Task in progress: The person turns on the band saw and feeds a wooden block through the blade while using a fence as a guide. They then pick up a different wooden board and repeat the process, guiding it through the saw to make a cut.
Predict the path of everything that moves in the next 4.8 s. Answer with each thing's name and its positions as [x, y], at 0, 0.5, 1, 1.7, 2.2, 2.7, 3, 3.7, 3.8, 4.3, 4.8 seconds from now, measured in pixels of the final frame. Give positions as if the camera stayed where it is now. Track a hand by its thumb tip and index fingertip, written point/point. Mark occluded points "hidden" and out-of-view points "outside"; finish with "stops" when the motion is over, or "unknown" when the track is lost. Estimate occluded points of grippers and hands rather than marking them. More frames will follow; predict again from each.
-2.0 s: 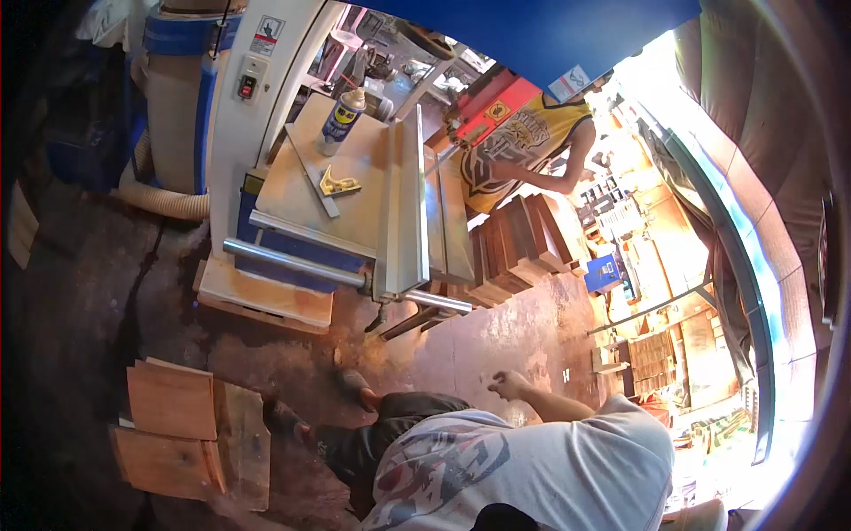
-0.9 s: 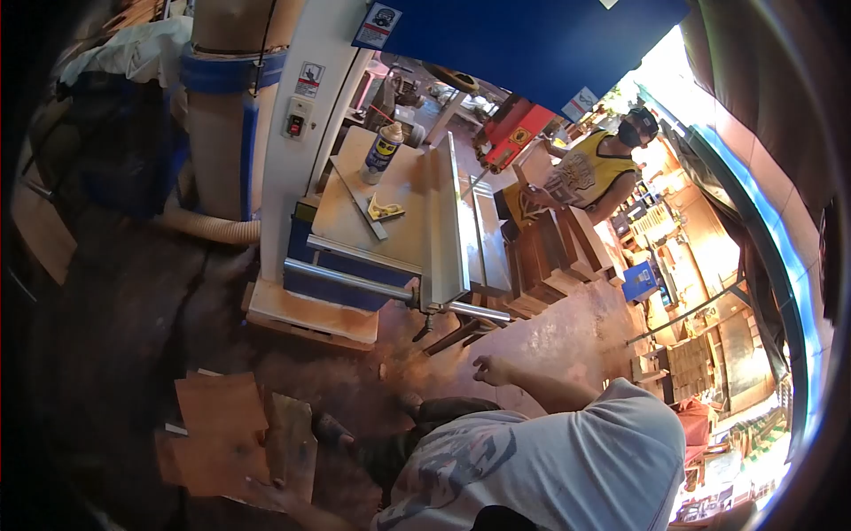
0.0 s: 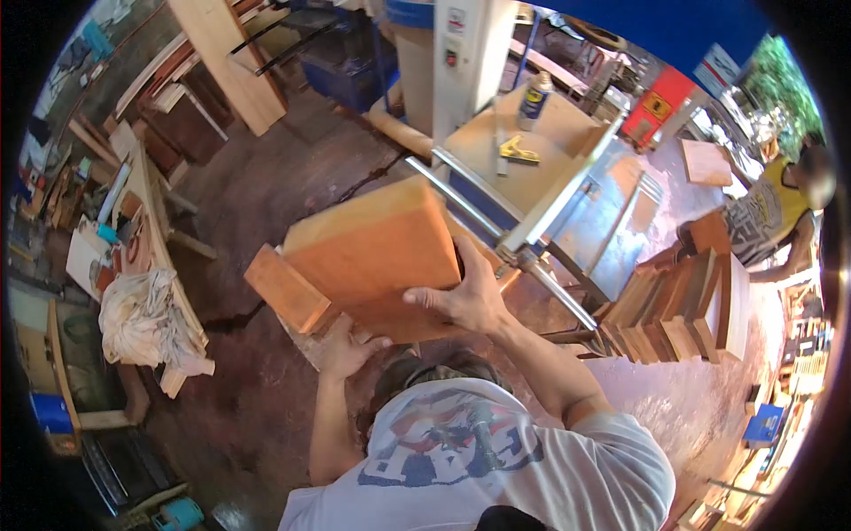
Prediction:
thick orange wooden block: [372, 259] [563, 294] [571, 214] [586, 198] [591, 194] [593, 190] [595, 189] [596, 185] stops
left hand: [379, 342]/[357, 310] [524, 356]/[517, 294] [560, 265]/[549, 223] [563, 257]/[569, 200] [561, 249]/[569, 197] [561, 243]/[568, 196] [564, 242]/[572, 194] [570, 235]/[578, 187] [570, 234]/[579, 186] [574, 227]/[584, 181] [577, 223]/[585, 178]
right hand: [408, 296]/[430, 246] [580, 300]/[566, 270] [528, 295]/[569, 249] [535, 264]/[578, 225] [540, 261]/[573, 220] [544, 257]/[570, 218] [544, 253]/[572, 215] [547, 247]/[577, 213] [549, 245]/[578, 211] [552, 239]/[585, 207] [556, 235]/[587, 202]

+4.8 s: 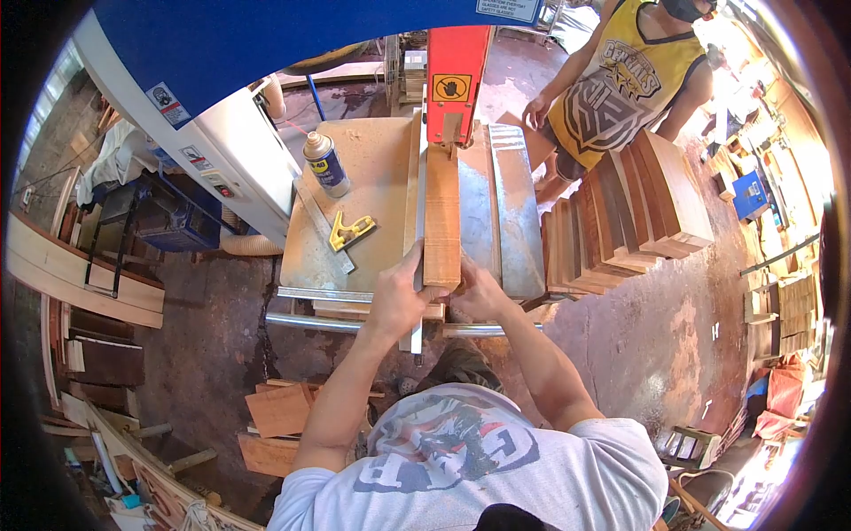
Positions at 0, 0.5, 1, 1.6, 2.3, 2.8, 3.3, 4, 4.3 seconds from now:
thick orange wooden block: [441, 216] [442, 212] [443, 208] [442, 203] [442, 200] [441, 197] [442, 194] [442, 188] [441, 187]
left hand: [448, 293]/[424, 236] [450, 284]/[426, 228] [448, 277]/[426, 224] [449, 269]/[428, 217] [451, 263]/[427, 212] [449, 256]/[426, 204] [449, 250]/[426, 199] [447, 238]/[423, 190] [450, 233]/[423, 186]
right hand: [439, 302]/[448, 238] [440, 296]/[449, 232] [440, 291]/[446, 227] [440, 284]/[446, 221] [441, 274]/[446, 211] [443, 269]/[446, 206] [440, 265]/[447, 201] [441, 257]/[445, 194] [441, 251]/[445, 192]

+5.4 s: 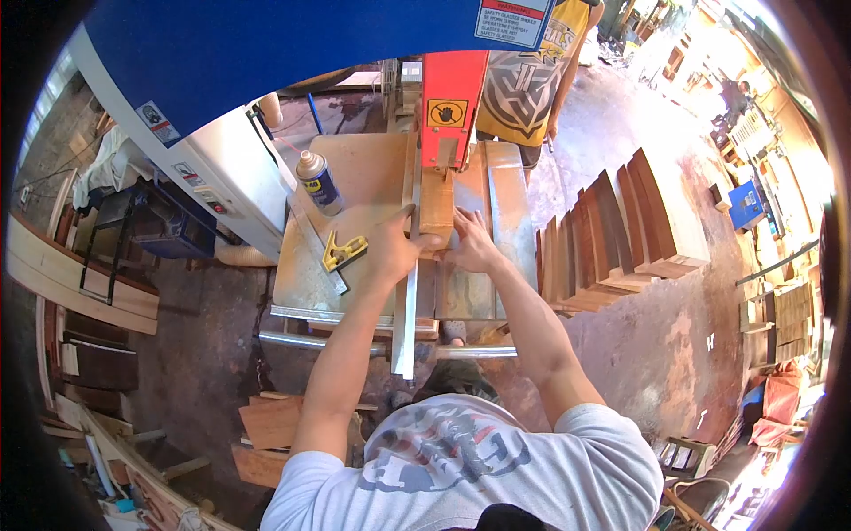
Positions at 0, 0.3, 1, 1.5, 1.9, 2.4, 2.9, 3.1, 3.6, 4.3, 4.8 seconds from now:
long wooden board with weathered edge: [261, 466] [261, 466] [261, 466] [261, 466] [261, 466] [261, 466] [261, 466] [261, 466] [278, 464] [282, 465] [270, 491]
left hand: [437, 239]/[415, 209] [421, 230]/[417, 220] [420, 217]/[415, 213] [419, 208]/[416, 206] [418, 200]/[414, 199] [418, 194]/[415, 191] [330, 267]/[328, 261] [284, 435]/[279, 437] [307, 478]/[314, 489] [312, 472]/[318, 471] [286, 510]/[291, 507]
right hand: [436, 258]/[441, 202] [437, 256]/[442, 196] [441, 247]/[444, 194] [506, 306]/[512, 258] [519, 328]/[533, 294] [520, 321]/[535, 293] [527, 312]/[540, 289] [533, 297]/[549, 280] [545, 277]/[557, 274] stops

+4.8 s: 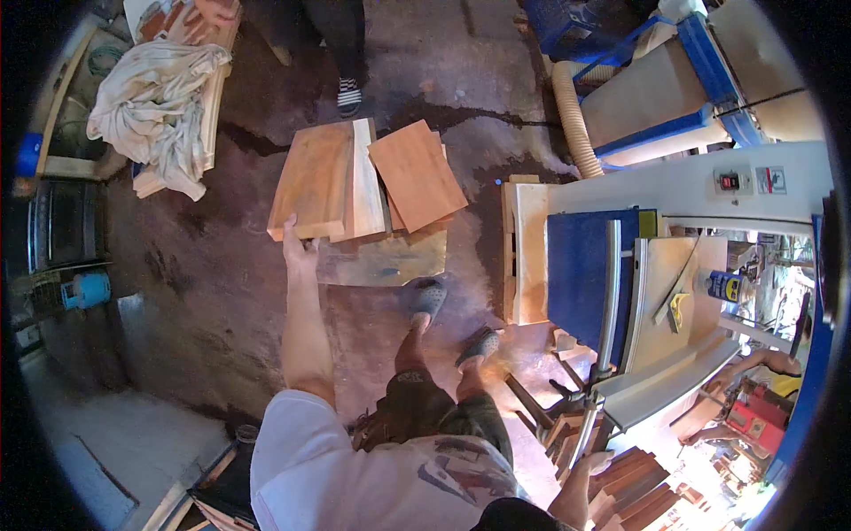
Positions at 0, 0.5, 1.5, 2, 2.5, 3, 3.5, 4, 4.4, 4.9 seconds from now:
long wooden board with weathered edge: [312, 181] [365, 320] [643, 472] [638, 444] [652, 441] [662, 437] [665, 433] stops
left hand: [295, 217]/[296, 215] [325, 405]/[283, 373] outside [573, 499]/[604, 478] [569, 488]/[638, 446] [587, 475]/[644, 436] [592, 473]/[641, 433] [593, 472]/[641, 434] [598, 473]/[641, 431] [601, 472]/[643, 430]
right hand: [616, 450]/[605, 454] [605, 447]/[610, 449] [642, 491]/[644, 448] [639, 437]/[636, 411] [650, 438]/[650, 405] [660, 432]/[656, 402] stops

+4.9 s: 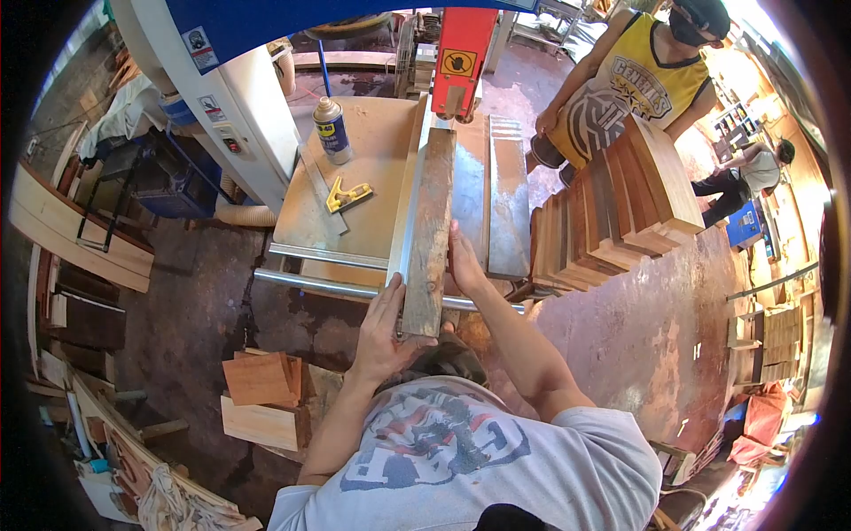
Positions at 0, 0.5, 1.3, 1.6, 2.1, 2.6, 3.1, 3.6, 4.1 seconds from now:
long wooden board with weathered edge: [429, 232] [430, 229] [431, 221] [432, 217] [432, 214] [433, 208] [433, 206] [431, 202] [433, 198]
left hand: [438, 343]/[400, 285] [439, 339]/[400, 282] [440, 329]/[402, 271] [440, 325]/[402, 266] [440, 316]/[403, 258] [440, 309]/[405, 250] [440, 300]/[403, 244] [440, 291]/[402, 240] [445, 285]/[402, 235]
right hand: [453, 220]/[437, 217] [454, 217]/[438, 216] [455, 210]/[438, 203] [454, 207]/[442, 202] [455, 200]/[444, 194] [455, 196]/[443, 192] [458, 191]/[442, 189] [447, 196]/[443, 195] [433, 292]/[447, 222]

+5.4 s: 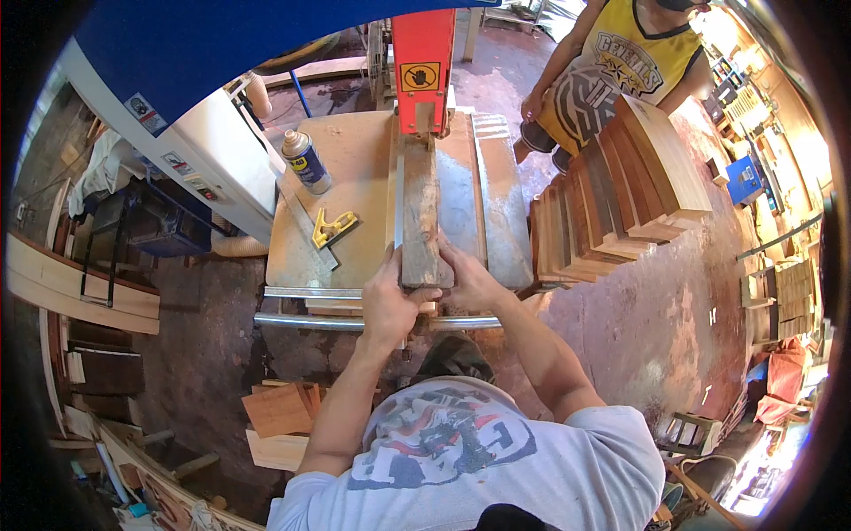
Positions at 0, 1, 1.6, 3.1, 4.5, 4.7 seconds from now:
long wooden board with weathered edge: [422, 212] [420, 203] [419, 198] [420, 181] stops
left hand: [441, 295]/[412, 247] [439, 275]/[411, 230] [438, 267]/[414, 221] [439, 231]/[418, 202] [406, 197]/[401, 195] [407, 194]/[403, 193]
right hand: [433, 297]/[436, 225] [431, 286]/[436, 212] [429, 276]/[435, 208] [430, 244]/[435, 211] [439, 256]/[452, 238] [473, 291]/[481, 278]

